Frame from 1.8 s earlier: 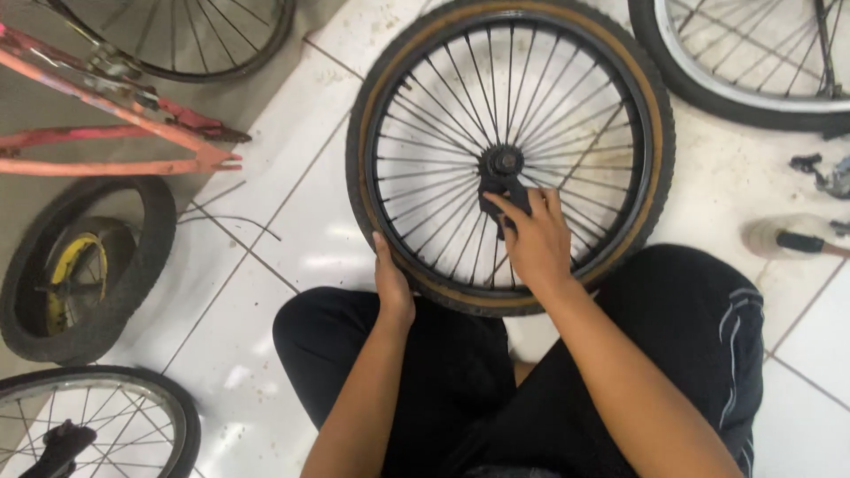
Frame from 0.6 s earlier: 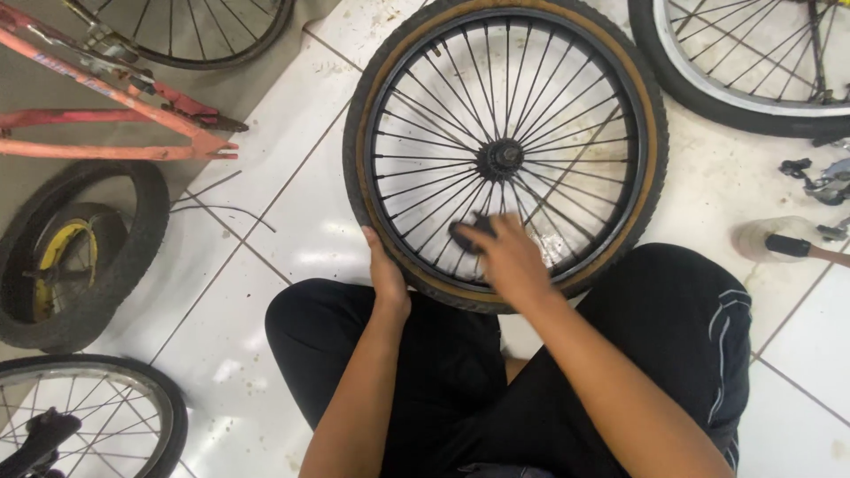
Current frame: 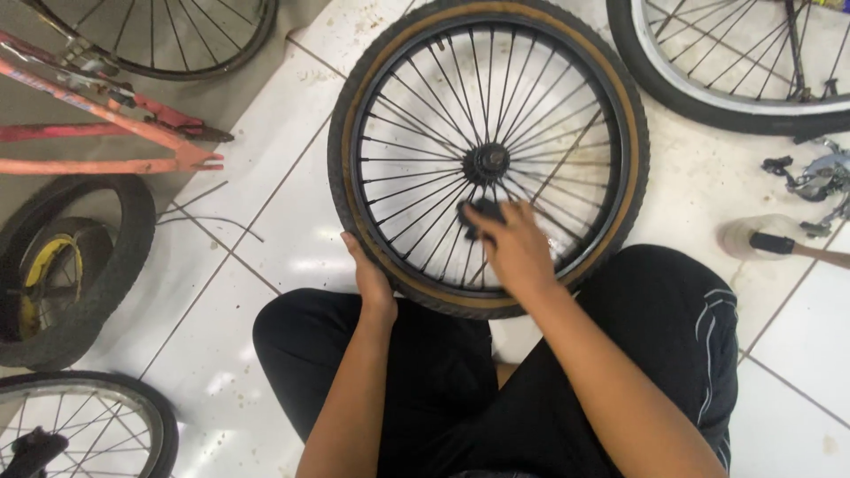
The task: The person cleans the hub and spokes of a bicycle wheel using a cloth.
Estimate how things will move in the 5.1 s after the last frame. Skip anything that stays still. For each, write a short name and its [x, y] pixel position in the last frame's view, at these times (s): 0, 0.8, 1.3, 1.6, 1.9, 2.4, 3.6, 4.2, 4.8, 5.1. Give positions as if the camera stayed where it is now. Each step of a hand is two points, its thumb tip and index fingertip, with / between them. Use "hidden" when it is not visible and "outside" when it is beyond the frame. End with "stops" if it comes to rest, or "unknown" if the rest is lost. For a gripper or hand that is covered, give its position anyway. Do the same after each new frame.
black cloth: [479, 216] [444, 262] [478, 207] [473, 224] [492, 225] [469, 216] [470, 201] [427, 257] [467, 208] [460, 214]
left hand: [343, 227]/[376, 235] [360, 224]/[361, 249] [360, 224]/[362, 250] [360, 217]/[361, 246] [360, 218]/[363, 243] [359, 219]/[364, 239] stops
right hand: [484, 243]/[458, 210] [447, 281]/[437, 269] [468, 227]/[468, 205] [466, 246]/[464, 221] [486, 239]/[476, 214] [470, 235]/[461, 221] [467, 209]/[456, 189] [439, 281]/[419, 261] [461, 223]/[447, 203] [455, 232]/[446, 218]

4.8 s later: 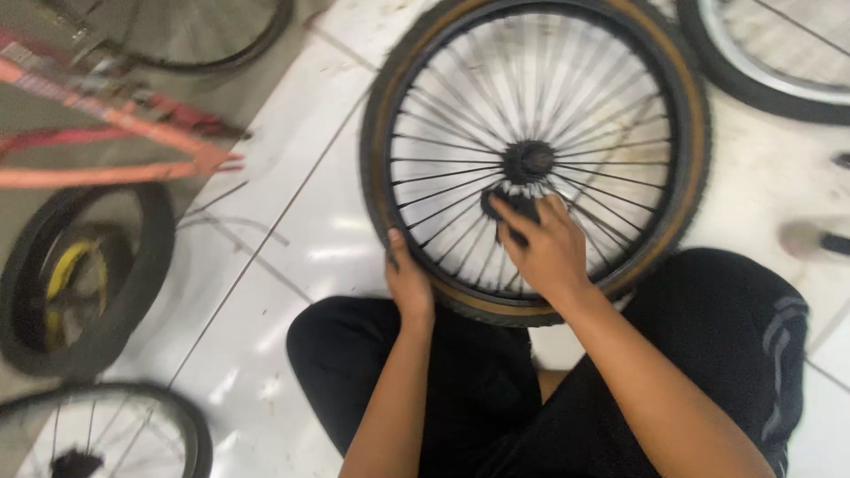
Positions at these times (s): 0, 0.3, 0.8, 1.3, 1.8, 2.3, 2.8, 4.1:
black cloth: [510, 210] [502, 216] [522, 208] [515, 222] [524, 215] [504, 262] [506, 209] [524, 228]
left hand: [393, 224]/[397, 238] [393, 219]/[391, 236] [391, 224]/[391, 238] [389, 221]/[388, 243] [398, 238]/[390, 252] [391, 224]/[387, 235] [390, 230]/[387, 239] [410, 255]/[402, 270]
right hand: [502, 226]/[488, 204] [497, 235]/[486, 220] [522, 219]/[511, 206] [514, 239]/[506, 219] [523, 233]/[512, 213] [504, 285]/[496, 269] [511, 223]/[491, 208] [531, 252]/[505, 224]

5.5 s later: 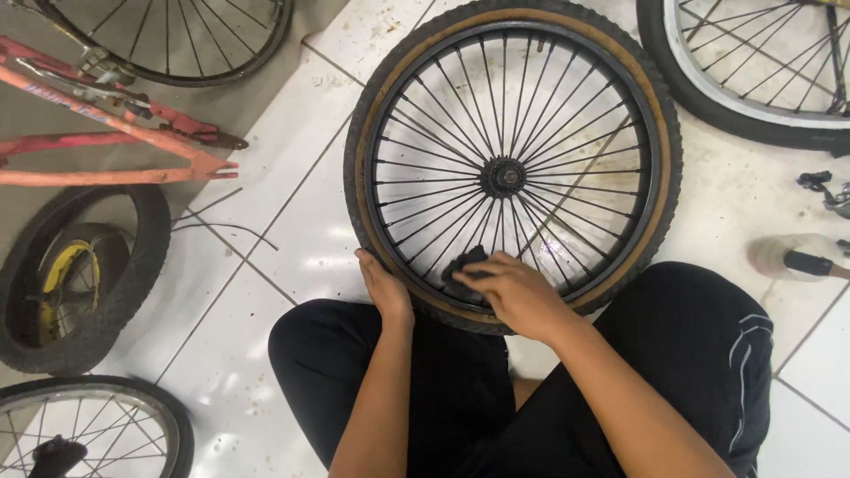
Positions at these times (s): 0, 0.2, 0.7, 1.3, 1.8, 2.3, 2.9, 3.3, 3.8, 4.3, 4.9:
black cloth: [465, 272] [501, 204] [477, 262] [504, 209] [480, 280] [478, 282] [451, 270] [467, 247] [447, 272] [444, 271] [488, 234]
right hand: [489, 291]/[459, 282] [511, 233]/[491, 221] [487, 290]/[467, 280] [499, 223]/[500, 208] [483, 293]/[480, 283] [483, 295]/[474, 283] [459, 289]/[440, 273] [467, 268]/[450, 249] [460, 293]/[433, 286] [456, 293]/[434, 278] [485, 253]/[471, 226]

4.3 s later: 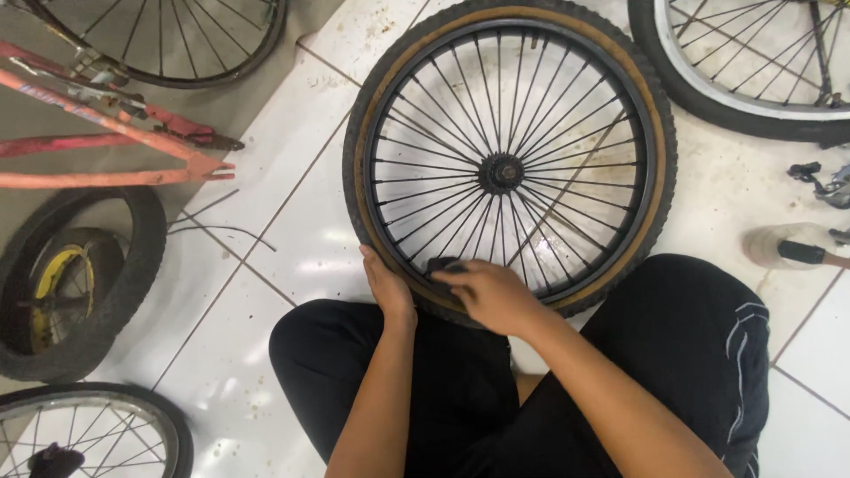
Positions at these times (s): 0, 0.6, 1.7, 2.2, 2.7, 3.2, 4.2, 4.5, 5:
black cloth: [445, 268] [488, 230] [458, 252] [482, 248] [494, 277] [480, 287] [477, 279] [469, 282] [481, 287]
left hand: [360, 238]/[365, 251] [359, 235]/[365, 252] [390, 245]/[393, 270] [381, 245]/[382, 268] [383, 242]/[383, 266] [367, 238]/[372, 252] [377, 238]/[381, 253] [383, 251]/[380, 267] [392, 257]/[379, 260]
right hand: [457, 290]/[435, 275] [485, 250]/[471, 223] [461, 273]/[440, 250] [490, 266]/[471, 246] [489, 278]/[479, 261] [487, 302]/[469, 288] [476, 287]/[470, 274] [470, 293]/[456, 272] [489, 316]/[475, 303]

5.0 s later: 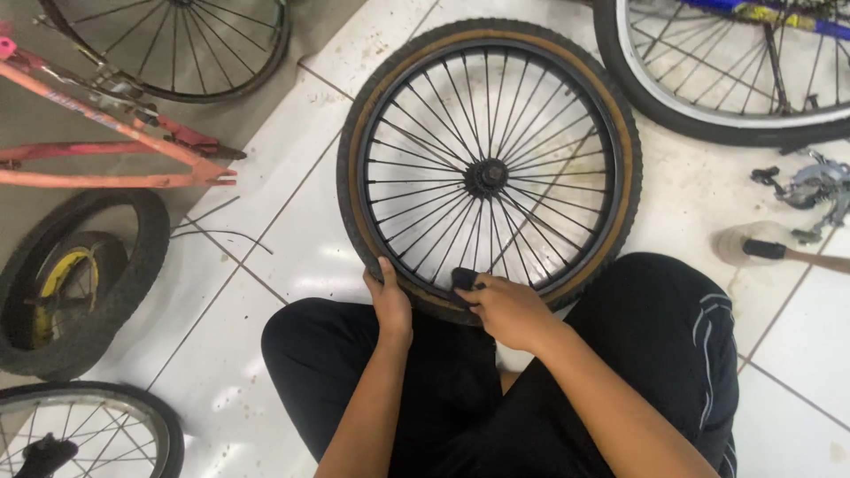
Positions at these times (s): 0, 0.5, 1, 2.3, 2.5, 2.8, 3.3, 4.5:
black cloth: [465, 280] [452, 267] [490, 203] [459, 255] [451, 284] [432, 279] [494, 209] [447, 302]
left hand: [381, 251]/[369, 257] [371, 251]/[372, 257] [377, 257]/[380, 265] [370, 246]/[370, 258] [368, 245]/[371, 256] [371, 245]/[371, 257] [373, 242]/[366, 263] [370, 237]/[361, 265]
right hand: [472, 307]/[459, 296] [461, 311]/[436, 292] [493, 243]/[477, 208] [468, 269]/[461, 262] [454, 296]/[456, 298] [440, 296]/[428, 284] [486, 225]/[485, 217] [440, 288]/[444, 296]

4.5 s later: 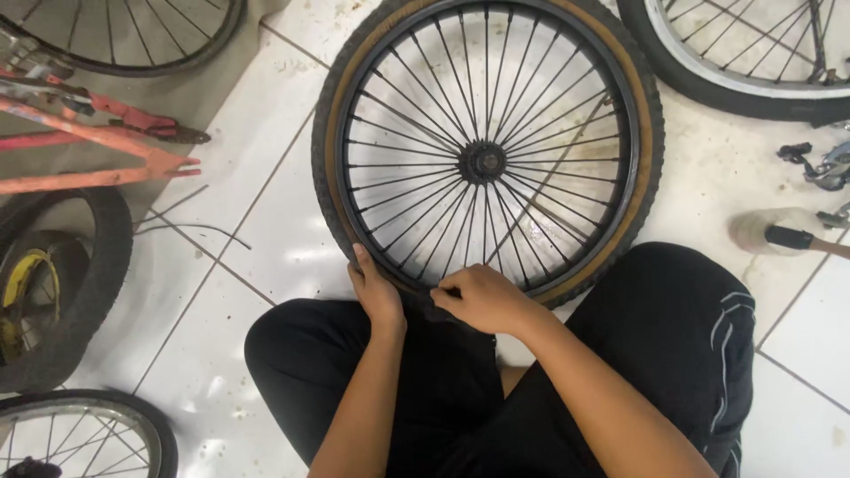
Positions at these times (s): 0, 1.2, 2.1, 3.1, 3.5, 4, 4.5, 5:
black cloth: [442, 305] [454, 265] [441, 254] [446, 252] [427, 261] [475, 209] [464, 263] [442, 279]
left hand: [355, 236]/[348, 260] [339, 233]/[352, 248] [340, 249]/[366, 254] [339, 248]/[346, 251] [355, 248]/[366, 262] [353, 251]/[359, 264] [355, 247]/[361, 262] [348, 242]/[360, 258]
right hand: [434, 292]/[438, 298] [428, 287]/[460, 288] [440, 290]/[430, 267] [468, 286]/[441, 272] [432, 293]/[418, 279] [475, 224]/[462, 203] [455, 269]/[448, 249] [443, 312]/[434, 287]

